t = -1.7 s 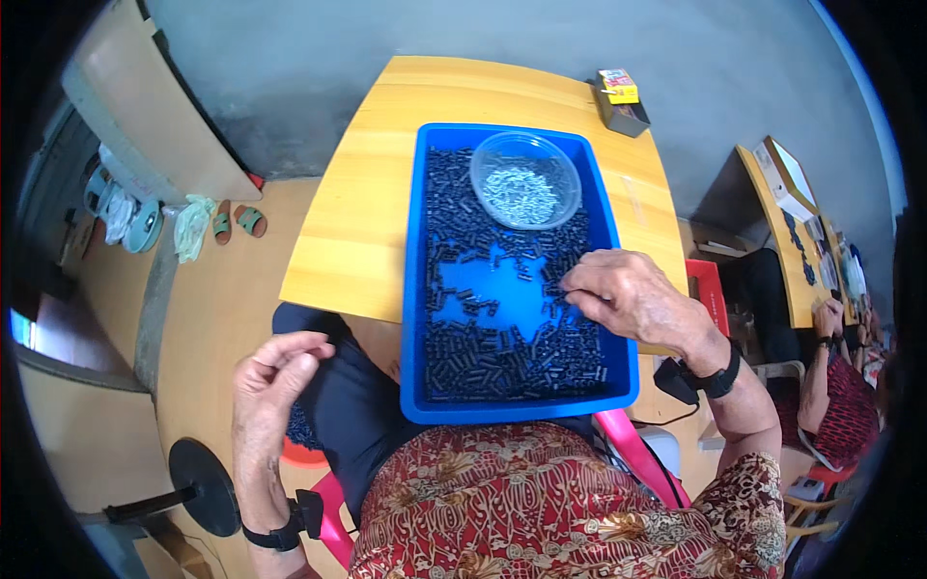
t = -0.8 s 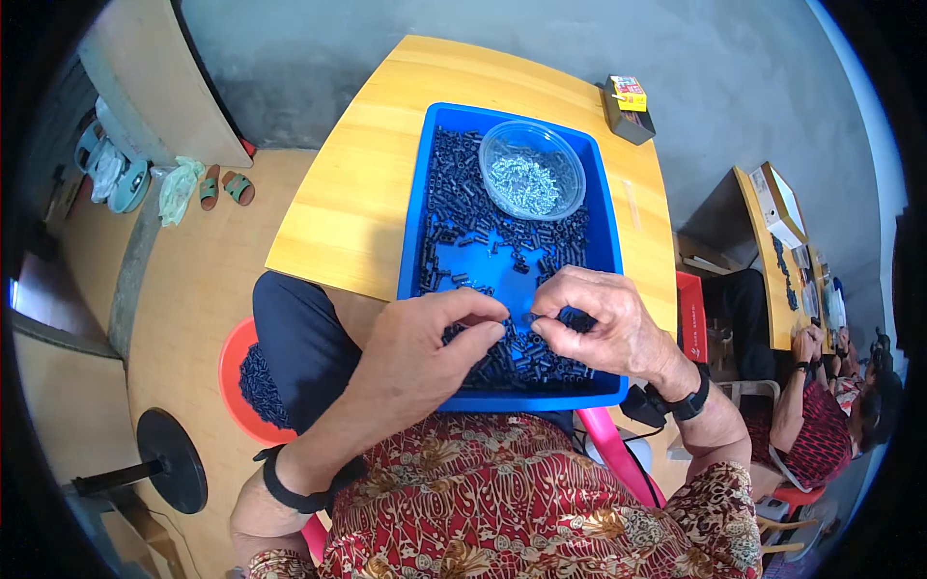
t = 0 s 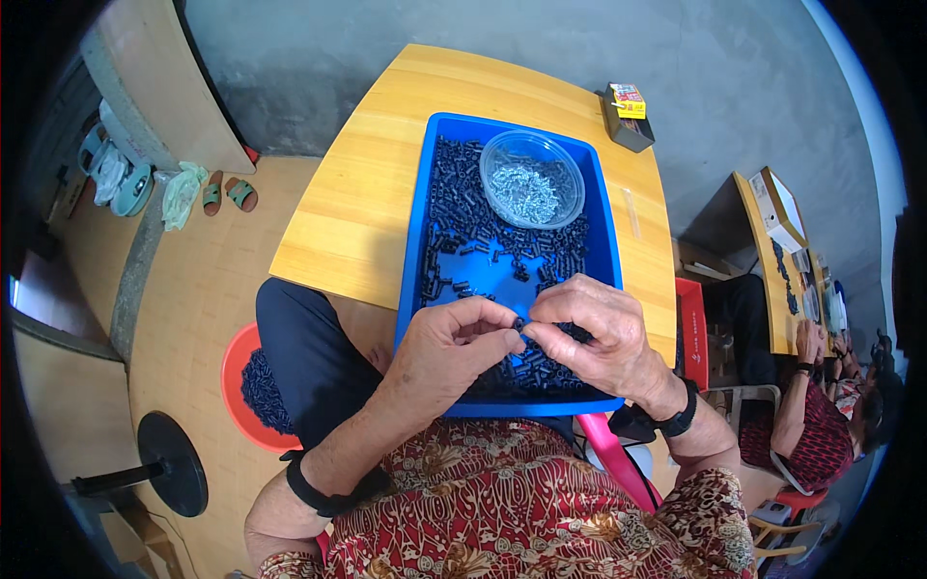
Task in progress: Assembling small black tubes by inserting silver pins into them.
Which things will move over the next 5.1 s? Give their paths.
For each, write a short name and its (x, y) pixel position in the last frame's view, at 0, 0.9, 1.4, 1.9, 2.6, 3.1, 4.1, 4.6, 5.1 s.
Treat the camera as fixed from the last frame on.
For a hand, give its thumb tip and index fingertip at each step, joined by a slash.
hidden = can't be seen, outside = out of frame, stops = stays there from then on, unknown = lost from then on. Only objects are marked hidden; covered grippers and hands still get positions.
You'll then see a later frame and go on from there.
small black tube: (519, 326) (519, 328) (518, 325) (509, 318) (445, 305) (448, 304) (491, 318) stops
left hand: (517, 340)/(519, 329) (518, 335)/(521, 329) (517, 332)/(521, 329) (506, 332)/(507, 324) (444, 312)/(444, 303) (446, 311)/(446, 304) (486, 330)/(484, 313) stops
right hand: (533, 335)/(545, 322) (522, 347)/(528, 323) (518, 341)/(525, 322) (533, 343)/(540, 322) (506, 272)/(504, 263) (501, 276)/(496, 264) (518, 321)/(521, 308) (508, 336)/(512, 325) (510, 333)/(508, 322)

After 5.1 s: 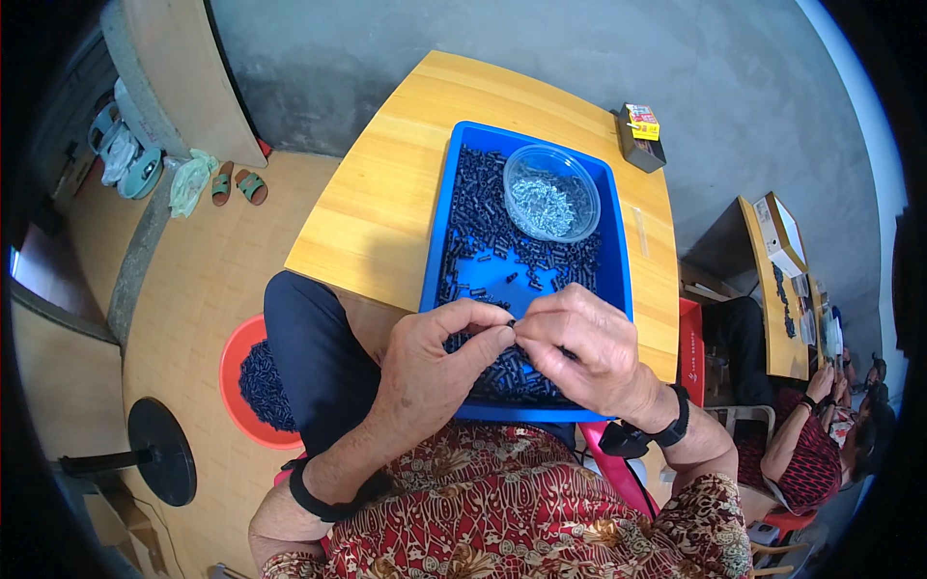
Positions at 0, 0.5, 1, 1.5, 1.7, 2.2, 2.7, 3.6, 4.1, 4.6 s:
small silver pin: (516, 329) hidden hidden hidden hidden hidden (517, 307) (507, 317) (511, 334) (517, 324)
left hand: (506, 335)/(504, 325) (490, 324)/(492, 309) (492, 325)/(494, 311) (493, 328)/(495, 314) (491, 323)/(491, 316) (495, 325)/(492, 316) (499, 331)/(496, 316) (499, 333)/(495, 320) (500, 339)/(496, 326) (504, 323)/(509, 316)
right hand: (528, 339)/(528, 328) (517, 345)/(513, 341) (509, 356)/(506, 346) (513, 350)/(509, 342) (508, 347)/(505, 343) (514, 351)/(510, 346) (526, 297)/(527, 295) (512, 319)/(514, 316) (519, 337)/(520, 328) (513, 339)/(522, 313)

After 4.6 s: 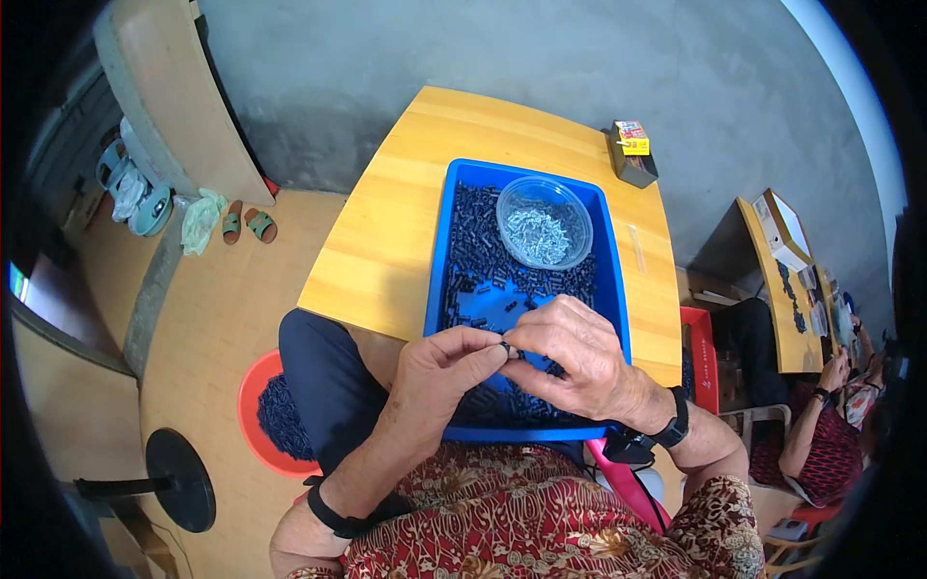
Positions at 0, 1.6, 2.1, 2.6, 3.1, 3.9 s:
small black tube: (505, 347) (499, 328) (474, 337) (479, 336) (480, 337) (505, 353)
left hand: (501, 352)/(507, 344) (497, 337)/(506, 332) (471, 345)/(470, 340) (475, 349)/(477, 341) (473, 350)/(476, 342) (497, 367)/(499, 354)
right hand: (511, 366)/(515, 342) (516, 345)/(517, 317) (511, 362)/(510, 352) (508, 368)/(505, 359) (522, 358)/(505, 345) (530, 344)/(527, 333)

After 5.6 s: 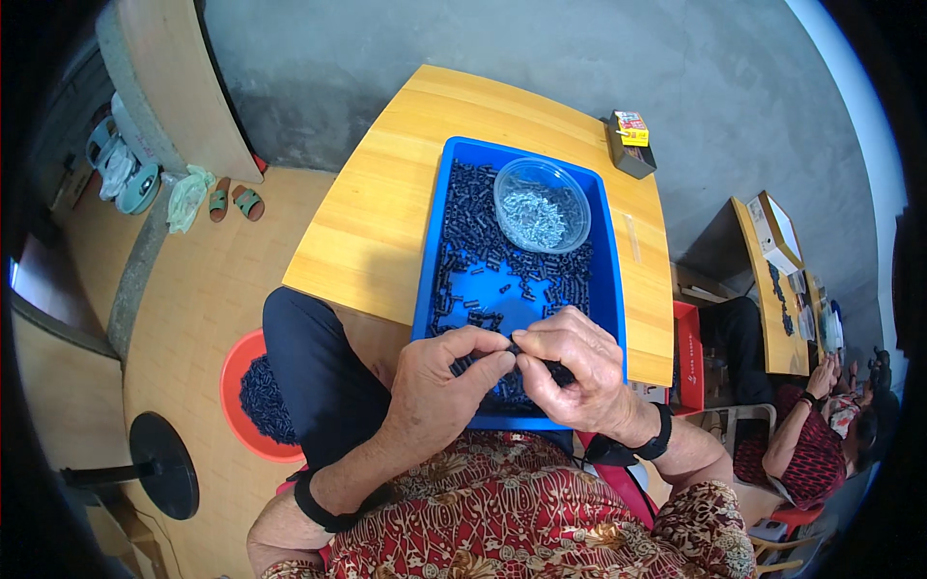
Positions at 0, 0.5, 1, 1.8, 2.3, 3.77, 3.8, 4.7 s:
small black tube: (513, 349) (522, 331) (525, 333) (530, 332) (534, 341) (534, 340) (533, 338) (526, 338)
small silver pin: (517, 352) (527, 338) (531, 341) (535, 340) (538, 349) hidden hidden hidden
left hand: (507, 363)/(501, 351) (516, 343)/(521, 339) (519, 341)/(527, 338) (525, 342)/(531, 342) (529, 348)/(535, 349) (529, 346)/(535, 348) (529, 346)/(534, 348) (518, 347)/(524, 348)
right hand: (523, 356)/(524, 342) (521, 355)/(529, 317) (526, 347)/(533, 322) (533, 348)/(555, 335) (531, 355)/(556, 349) (532, 354)/(552, 342) (532, 355)/(551, 343) (523, 351)/(553, 350)

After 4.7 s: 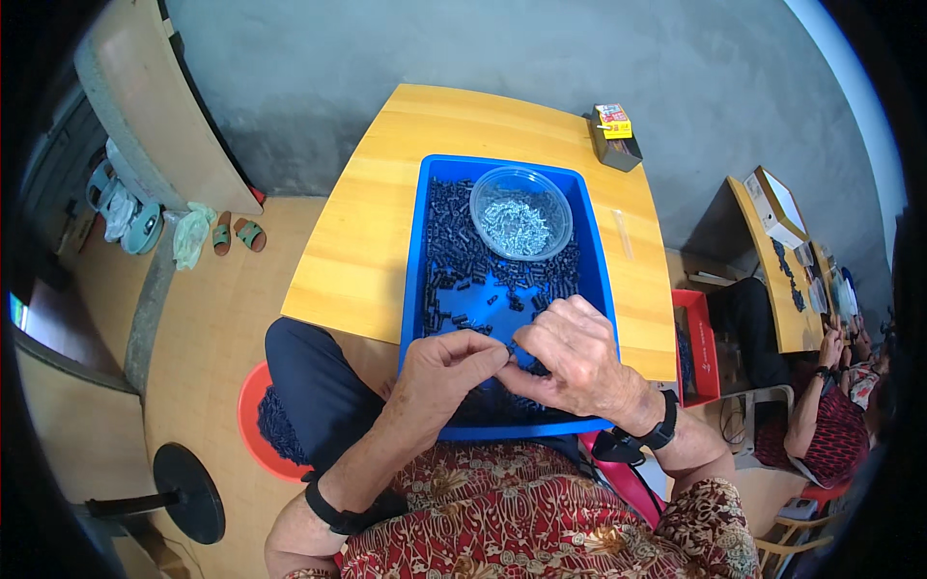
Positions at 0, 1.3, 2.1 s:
right hand: (508, 362)/(536, 359) (505, 366)/(529, 365) (509, 384)/(524, 361)

